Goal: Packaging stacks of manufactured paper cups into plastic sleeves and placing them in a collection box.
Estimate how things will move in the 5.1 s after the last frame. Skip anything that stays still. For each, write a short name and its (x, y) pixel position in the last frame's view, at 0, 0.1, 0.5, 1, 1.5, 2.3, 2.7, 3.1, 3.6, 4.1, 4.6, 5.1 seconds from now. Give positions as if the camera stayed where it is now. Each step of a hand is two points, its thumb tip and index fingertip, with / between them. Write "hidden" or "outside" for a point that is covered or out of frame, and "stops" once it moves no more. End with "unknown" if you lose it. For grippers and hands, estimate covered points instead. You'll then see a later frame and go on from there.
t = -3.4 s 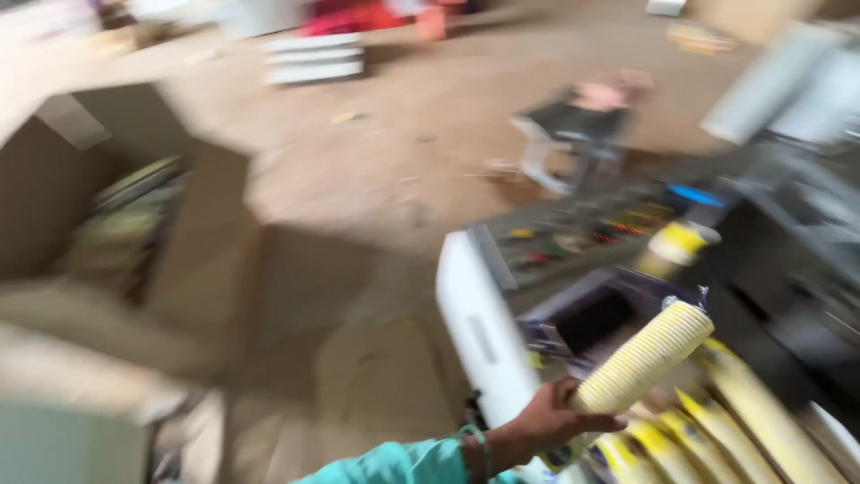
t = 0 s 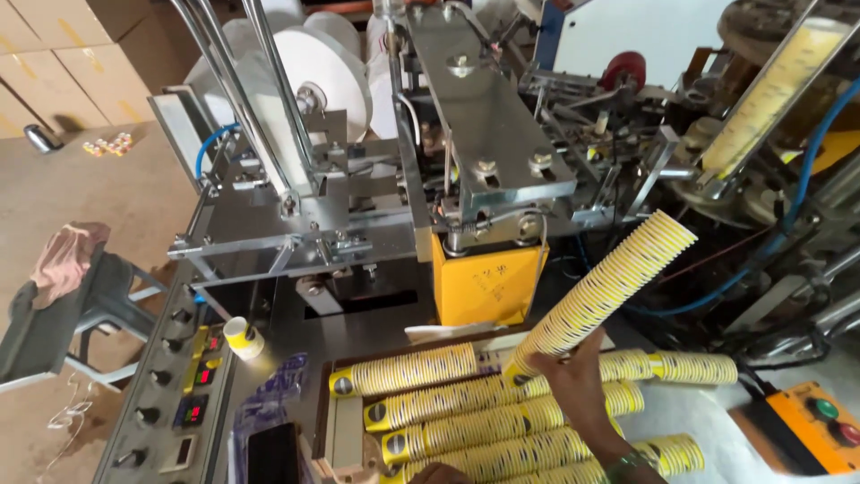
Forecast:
long stack of yellow paper cups: (601, 296) (600, 298) (602, 309) (569, 349) (562, 347) (558, 347) (561, 348) (567, 336) (557, 346) (555, 349) (569, 338) (575, 339)
right hand: (535, 352)/(574, 314) (531, 351)/(575, 317) (537, 341)/(550, 333) (518, 363)/(528, 364) (623, 324)/(637, 309) (619, 325)/(632, 305) (622, 327)/(629, 308) (651, 328)/(649, 310) (637, 327)/(636, 317) (632, 338)/(630, 324) (510, 365)/(492, 335) (516, 370)/(485, 351)

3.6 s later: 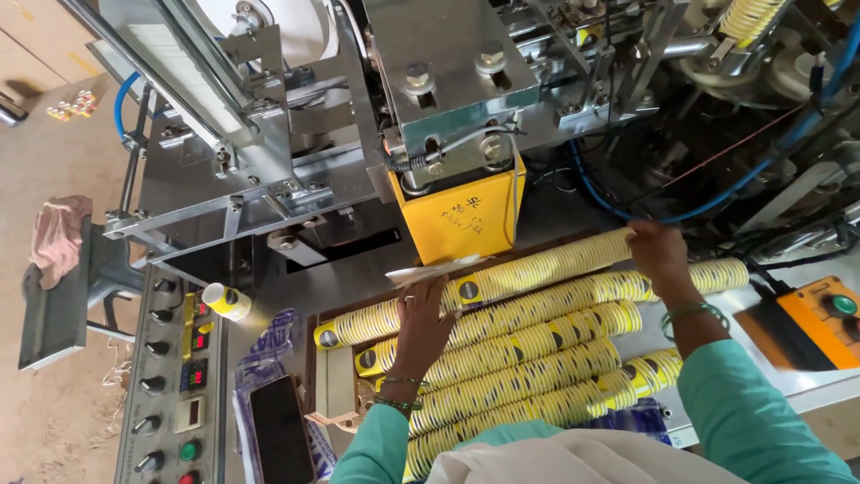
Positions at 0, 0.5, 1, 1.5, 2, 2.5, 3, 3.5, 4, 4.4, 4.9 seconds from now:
bundle of purple-printed plastic sleeves: (625, 421) (625, 421) hidden hidden hidden hidden hidden hidden hidden hidden (543, 446)
left hand: (459, 315)/(445, 276) (460, 314)/(445, 276) (461, 313)/(446, 275) (459, 313)/(444, 274) (459, 313)/(444, 276) (457, 318)/(444, 280) (458, 321)/(445, 284) (456, 319)/(442, 282) (460, 299)/(454, 281) (464, 305)/(452, 282) outside/(484, 471)
right hand: (634, 239)/(633, 228) (627, 252)/(626, 237) (488, 303)/(467, 274) (496, 307)/(461, 291) (492, 310)/(460, 283) (488, 314)/(459, 283) (503, 284)/(497, 254) (606, 241)/(617, 222) (487, 306)/(479, 273) (493, 304)/(483, 269) (587, 460)/(582, 431)

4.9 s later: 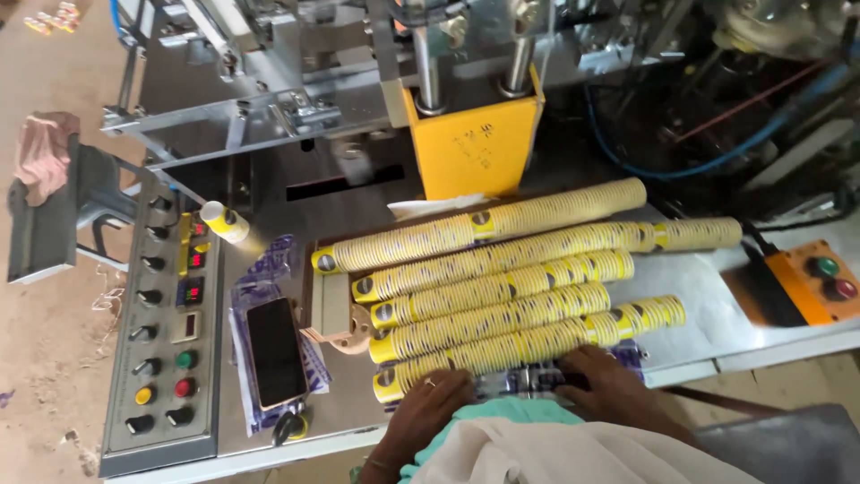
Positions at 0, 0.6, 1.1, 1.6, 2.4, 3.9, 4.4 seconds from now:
clear plastic sleeve with purple print: hidden hidden hidden (533, 384) (519, 370) (459, 326) (367, 288)
bundle of purple-printed plastic sleeves: (524, 379) (523, 390) (526, 393) (527, 391) (530, 392) (530, 372) (540, 388)
left hand: (460, 410)/(470, 388) (478, 421)/(481, 407) (495, 418)/(495, 396) (488, 419)/(493, 407) (411, 384)/(409, 379) (416, 303)/(398, 287) (203, 251)/(217, 231)
right hand: (566, 387)/(565, 362) (558, 407)/(564, 391) (559, 414)/(558, 389) (577, 413)/(571, 397) (611, 341)/(612, 330) (551, 349)/(552, 321) (560, 353)/(557, 333)

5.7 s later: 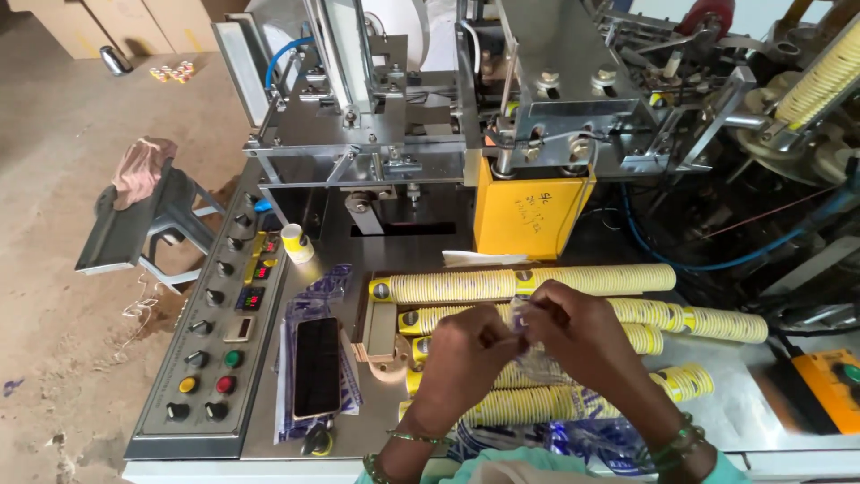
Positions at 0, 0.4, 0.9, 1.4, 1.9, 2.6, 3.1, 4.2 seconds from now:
short stack of yellow paper cups: (443, 286) (443, 286) (447, 286) (453, 298) (487, 323) (486, 358) (500, 263) (678, 371)
clear plastic sleeve with purple print: (535, 350) (552, 369) (504, 356) (504, 356) (435, 265) (467, 334) (521, 285) (665, 375)
left hand: (516, 336)/(497, 338) (479, 329)/(482, 329) (399, 308)/(391, 311) (402, 301)/(399, 307) (417, 216)/(418, 196) (513, 446)/(515, 425) outside (501, 347)/(510, 342)
right hand: (524, 322)/(531, 317) (512, 378)/(516, 379) (513, 283)/(515, 267) (492, 328)/(486, 285) (466, 276)/(467, 228) (552, 465)/(541, 429) (558, 327)/(565, 282) (537, 395)/(522, 381)

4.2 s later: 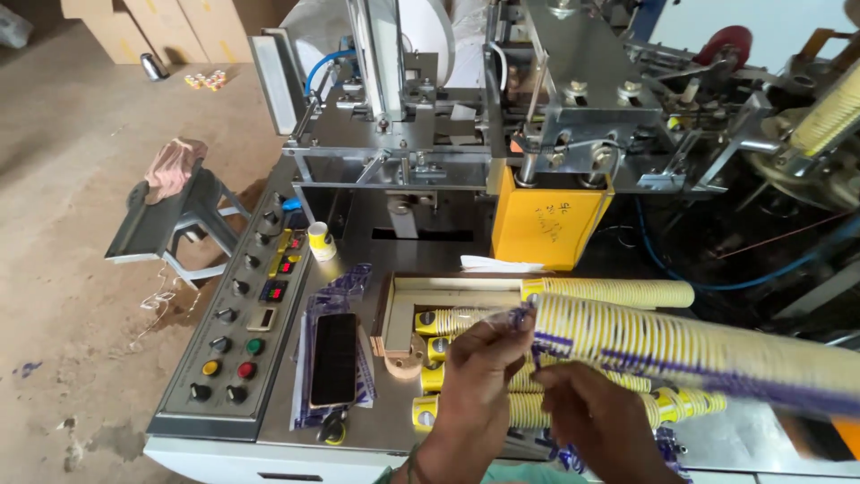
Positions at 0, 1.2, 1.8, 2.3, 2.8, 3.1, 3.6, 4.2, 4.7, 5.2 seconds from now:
long stack of yellow paper cups: (607, 293) (607, 293) (607, 293) (607, 293) (607, 293) (477, 284) (483, 278) (475, 278) (469, 278) (463, 282)
short stack of yellow paper cups: (699, 356) (523, 395) (434, 354) outside hidden hidden hidden hidden hidden hidden
clear plastic sleeve with purple print: (685, 363) (523, 373) (445, 344) outside hidden hidden hidden hidden hidden hidden
left hand: (531, 326)/(539, 323) (518, 321)/(527, 323) (459, 444)/(427, 402) outside outside (422, 307)/(424, 297) (540, 277)/(540, 268) stops
right hand: (560, 379)/(546, 366) (544, 303)/(532, 287) (624, 248)/(616, 232) unknown

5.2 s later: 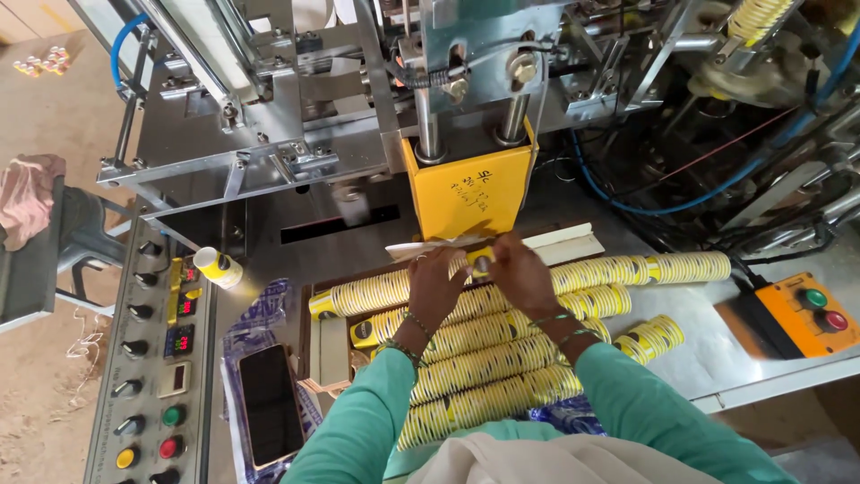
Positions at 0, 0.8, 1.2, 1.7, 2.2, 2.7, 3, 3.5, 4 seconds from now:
clear plastic sleeve with purple print: hidden (586, 420) (601, 432) (589, 443) (589, 448) (588, 451) (609, 453) (583, 437) (554, 440)
bundle of purple-printed plastic sleeves: (564, 418) (571, 425) (590, 437) (578, 446) (579, 447) (579, 451) (589, 456) (580, 444) (584, 438)
few nested yellow paper cups: (484, 262) (505, 262) stops
left hand: (469, 268)/(460, 254) (495, 441)/(505, 422) (585, 454)/(593, 417) (576, 467)/(572, 417) (569, 464)/(570, 410) (573, 469)/(577, 414) outside/(564, 460) (586, 416)/(557, 427) (576, 376)/(545, 384)
right hand: (489, 264)/(499, 252) (619, 437)/(637, 399) (609, 440)/(599, 404) (606, 448)/(591, 402) (610, 447)/(596, 424) (611, 445)/(609, 438) (641, 432)/(640, 418) (627, 439)/(632, 401) (634, 384)/(634, 362)

